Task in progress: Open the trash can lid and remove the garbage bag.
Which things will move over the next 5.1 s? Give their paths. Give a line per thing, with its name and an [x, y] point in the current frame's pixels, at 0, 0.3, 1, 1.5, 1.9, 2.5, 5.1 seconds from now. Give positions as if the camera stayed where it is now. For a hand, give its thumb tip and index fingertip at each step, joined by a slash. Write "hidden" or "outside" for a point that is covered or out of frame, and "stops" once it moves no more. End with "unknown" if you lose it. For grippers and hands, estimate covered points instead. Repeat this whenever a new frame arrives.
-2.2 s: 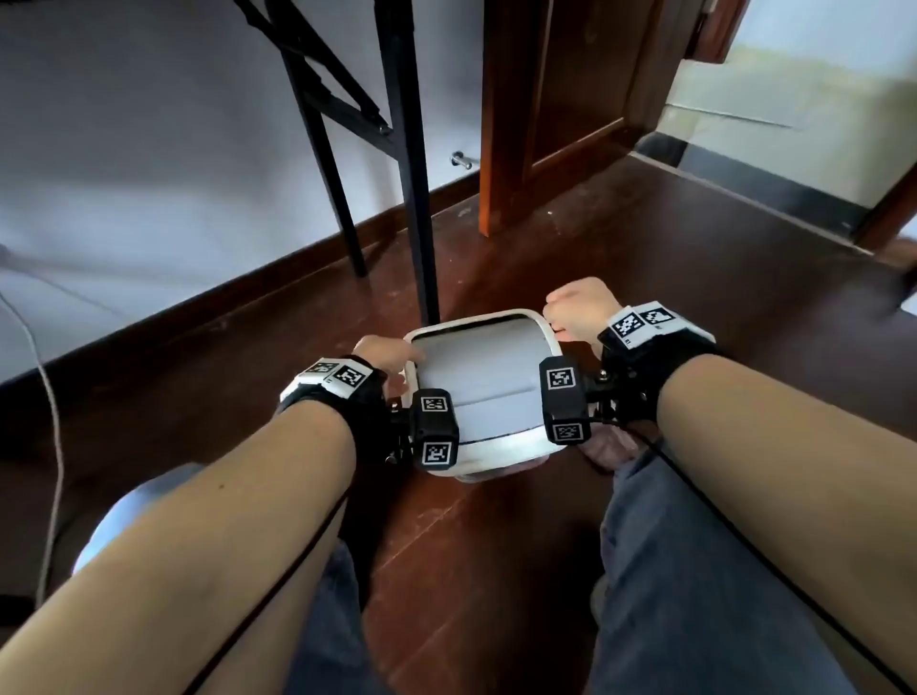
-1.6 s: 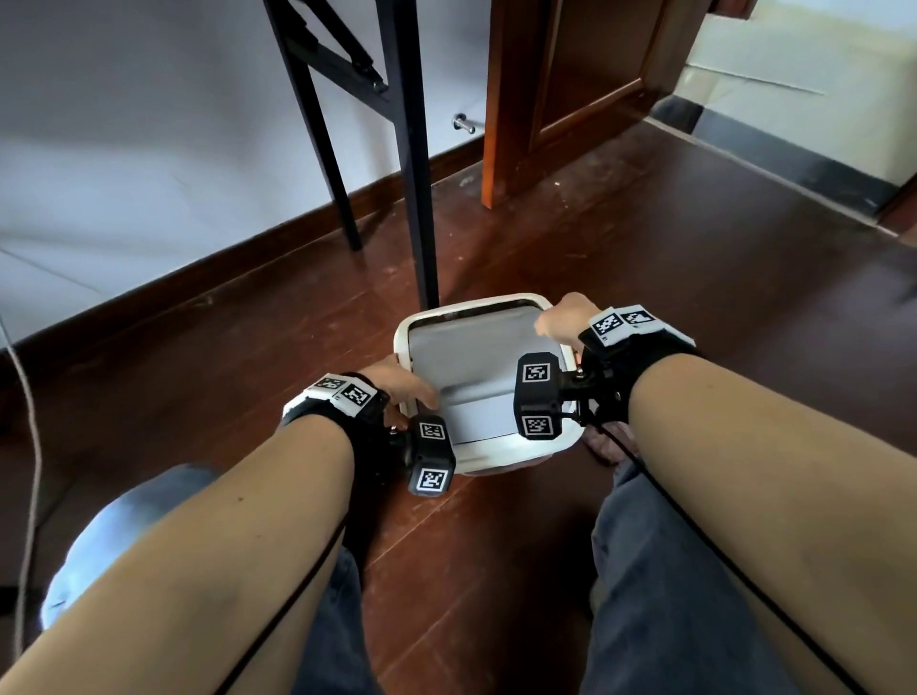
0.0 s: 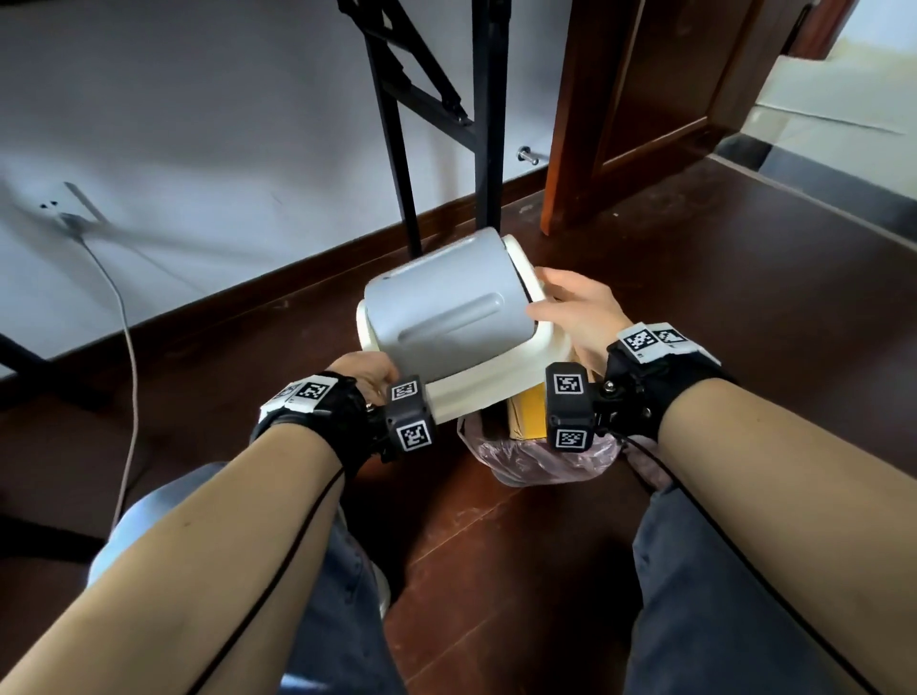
white and grey swing lid: [456, 322] [428, 333] [382, 351] [372, 381] [378, 384] [431, 429] [431, 429]
pink drawstring garbage bag: [533, 441] [533, 441] [533, 441] [533, 441] [533, 441] [533, 441] [561, 361]
right hand: [521, 314]/[528, 278] [499, 303]/[515, 283] [463, 336]/[453, 323] [480, 355]/[484, 354] [488, 343]/[479, 338] [624, 348]/[622, 364] [609, 335]/[603, 337]

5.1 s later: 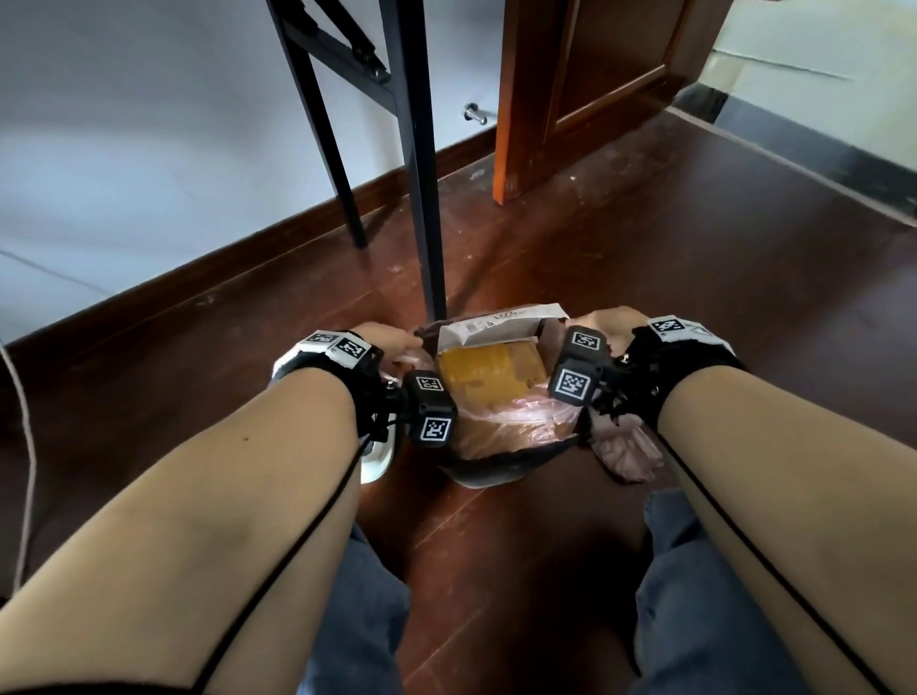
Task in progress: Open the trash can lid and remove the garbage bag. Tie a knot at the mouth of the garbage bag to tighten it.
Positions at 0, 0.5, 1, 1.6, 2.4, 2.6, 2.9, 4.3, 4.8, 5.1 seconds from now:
pink drawstring garbage bag: [502, 394] [496, 387] [498, 374] [494, 373] [490, 358] [492, 365] [497, 358] [511, 372] [507, 378] [504, 378]
left hand: [423, 345]/[423, 353] [409, 333]/[412, 333] [384, 306]/[392, 308] [416, 323]/[411, 332] [384, 266]/[388, 273] [397, 297]/[386, 318] [380, 327]/[384, 333] [396, 243]/[402, 243] [399, 233]/[402, 231] [417, 247]/[420, 227]
right hand: [566, 331]/[558, 334] [579, 300]/[580, 298] [608, 283]/[595, 297] [565, 314]/[581, 309] [607, 269]/[608, 278] [608, 275]/[610, 286] [610, 274]/[619, 297] [599, 319]/[591, 314] [583, 246]/[574, 263] [547, 244]/[542, 248]

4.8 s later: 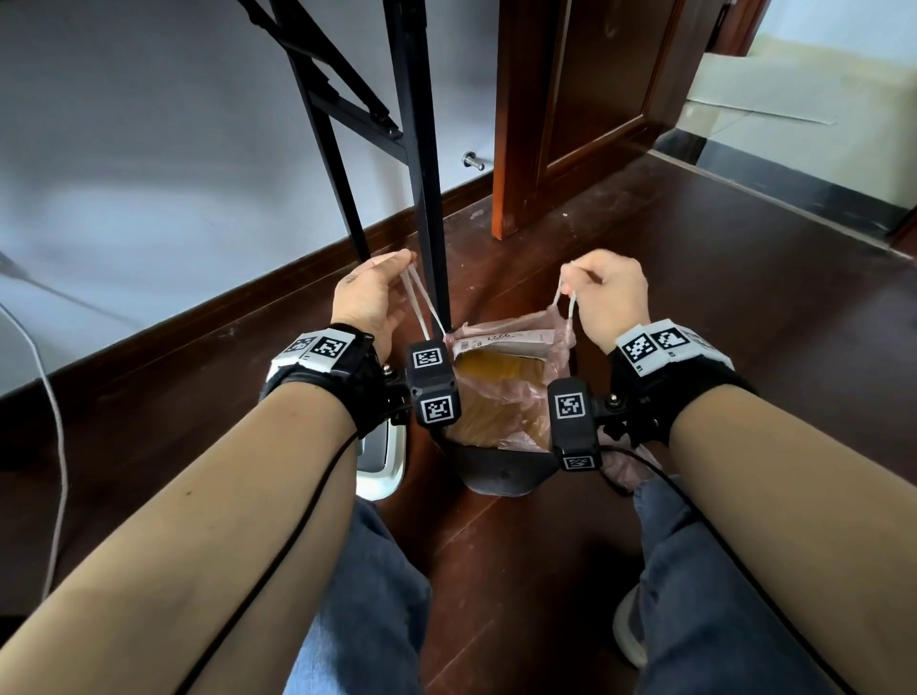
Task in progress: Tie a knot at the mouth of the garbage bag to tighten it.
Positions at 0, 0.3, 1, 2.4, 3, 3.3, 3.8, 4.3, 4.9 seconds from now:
pink drawstring garbage bag: [509, 384] [507, 384] [505, 386] [498, 395] [498, 393] [493, 389] [498, 385] [490, 385] [478, 382]
left hand: [414, 259]/[416, 258] [428, 271]/[430, 254] [478, 296]/[474, 247] [450, 260]/[476, 267] [481, 271]/[495, 268] [415, 297]/[430, 310] [473, 333]/[469, 340] [448, 308]/[468, 323] [446, 304]/[464, 327]
right hand: [569, 267]/[563, 282] [539, 265]/[535, 269] [510, 266]/[497, 261] [505, 350]/[497, 327] [454, 329]/[464, 353] [479, 304]/[481, 334] [492, 298]/[488, 326] [484, 310]/[490, 339] [469, 337]/[469, 350]

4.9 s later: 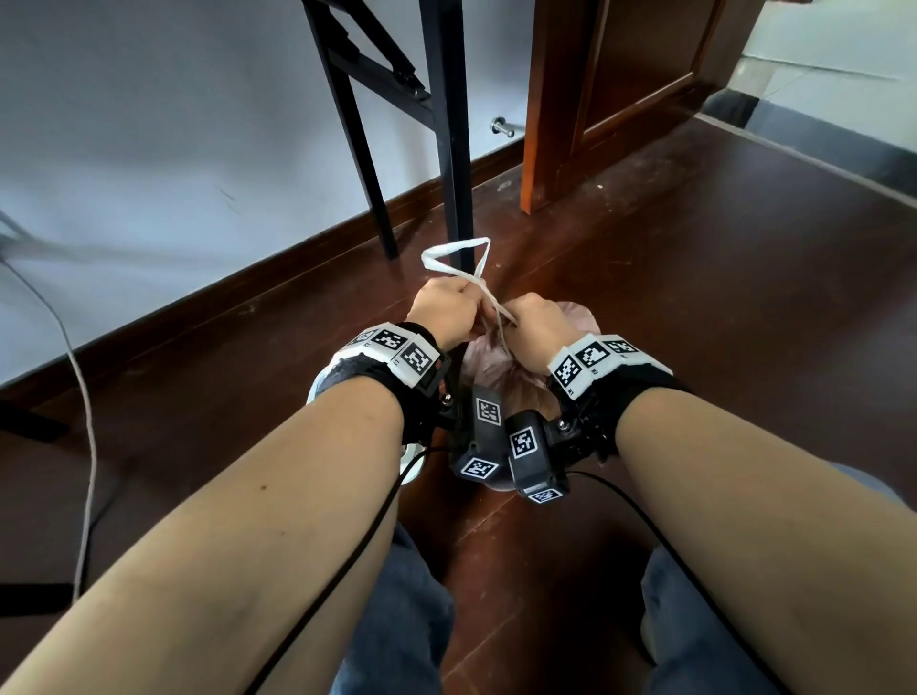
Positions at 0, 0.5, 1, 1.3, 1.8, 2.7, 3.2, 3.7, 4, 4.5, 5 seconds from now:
pink drawstring garbage bag: [509, 375] [505, 372] [524, 371] [538, 372] [538, 383] [529, 382] [526, 378] [526, 382] stops
left hand: [476, 289]/[495, 316] [467, 298]/[481, 311] [482, 294]/[500, 312] [502, 303]/[514, 308] [567, 355]/[559, 319] [502, 278]/[515, 305] [500, 272]/[516, 290] [522, 297]/[537, 307] [519, 327]/[530, 307] [507, 304]/[515, 294] [515, 295]/[521, 295]
right hand: [500, 326]/[499, 339] [505, 325]/[506, 327] [524, 247]/[513, 293] [548, 240]/[537, 285] [530, 236]/[511, 278] [525, 350]/[539, 352] [554, 263]/[535, 267] [564, 273]/[560, 268] [548, 258]/[525, 284] [529, 280]/[520, 307] [533, 300]/[504, 294]

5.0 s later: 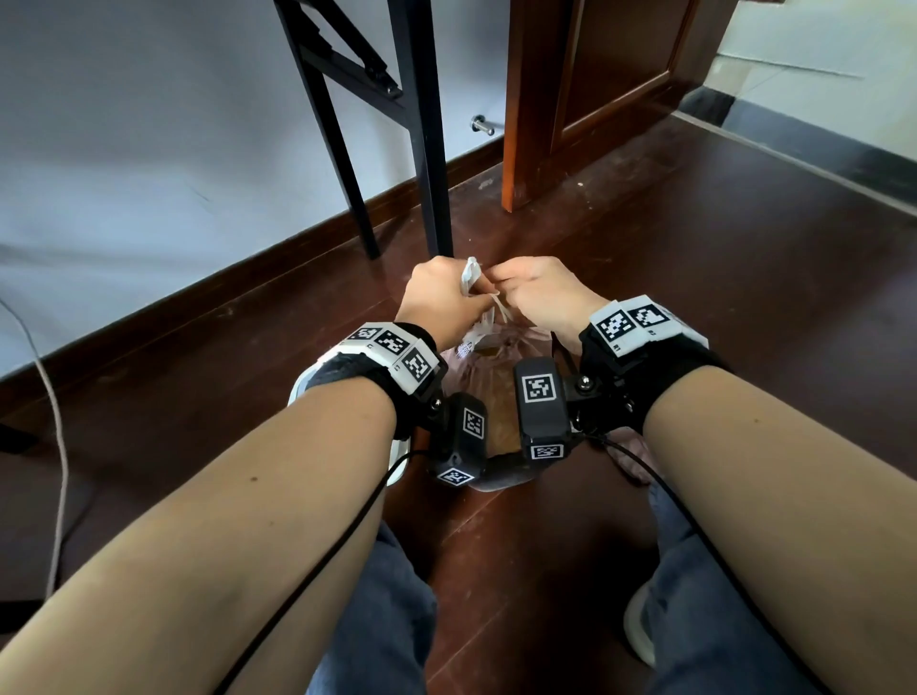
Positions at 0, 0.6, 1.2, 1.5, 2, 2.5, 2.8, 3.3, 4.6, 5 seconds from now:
pink drawstring garbage bag: [496, 384] [501, 383] [500, 388] [502, 386] [507, 386] [505, 389] [504, 387] [502, 389] [504, 397] [502, 405]
left hand: [490, 294]/[496, 294] [490, 320]/[480, 315] [442, 325]/[440, 344] [445, 255]/[450, 273] [467, 336]/[463, 320] [453, 372]/[427, 378] [443, 360]/[424, 369] [457, 348]/[426, 367] [477, 231]/[497, 248] [452, 219]/[487, 222]
right hand: [508, 299]/[479, 293] [527, 289]/[516, 281] [555, 307]/[543, 303] [544, 282]/[527, 269] [544, 286]/[523, 275] [555, 302]/[533, 290] [554, 304]/[530, 295] [544, 296]/[526, 293] [476, 342]/[478, 319] [480, 323]/[484, 339]

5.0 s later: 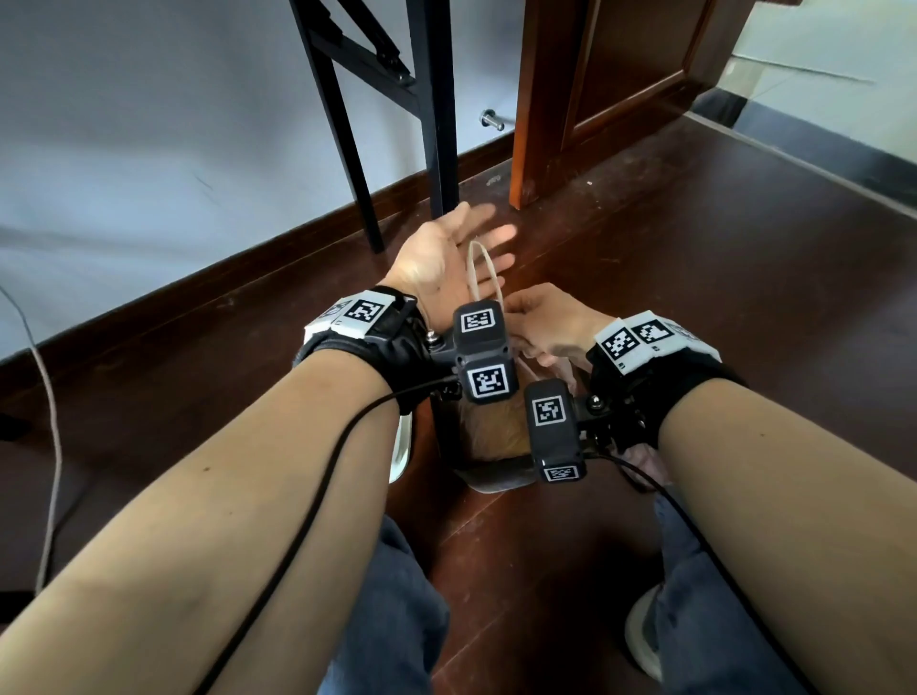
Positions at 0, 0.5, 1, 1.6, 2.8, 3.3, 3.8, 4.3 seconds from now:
pink drawstring garbage bag: [510, 407] [522, 372] [518, 375] [517, 375] [519, 379] [512, 380] [508, 377] [505, 383]
left hand: [465, 212]/[501, 217] [517, 325]/[517, 337] [505, 332]/[500, 345] [517, 316]/[507, 338] [496, 309]/[503, 322] [501, 329]/[501, 316] [490, 322]/[494, 311] [501, 318]/[491, 315]
right hand: [489, 321]/[494, 338] [518, 273]/[509, 288] [555, 245]/[525, 282] [515, 238]/[490, 254] [509, 309]/[519, 330] [516, 324]/[520, 336] [512, 328]/[487, 320] [507, 324]/[490, 330]

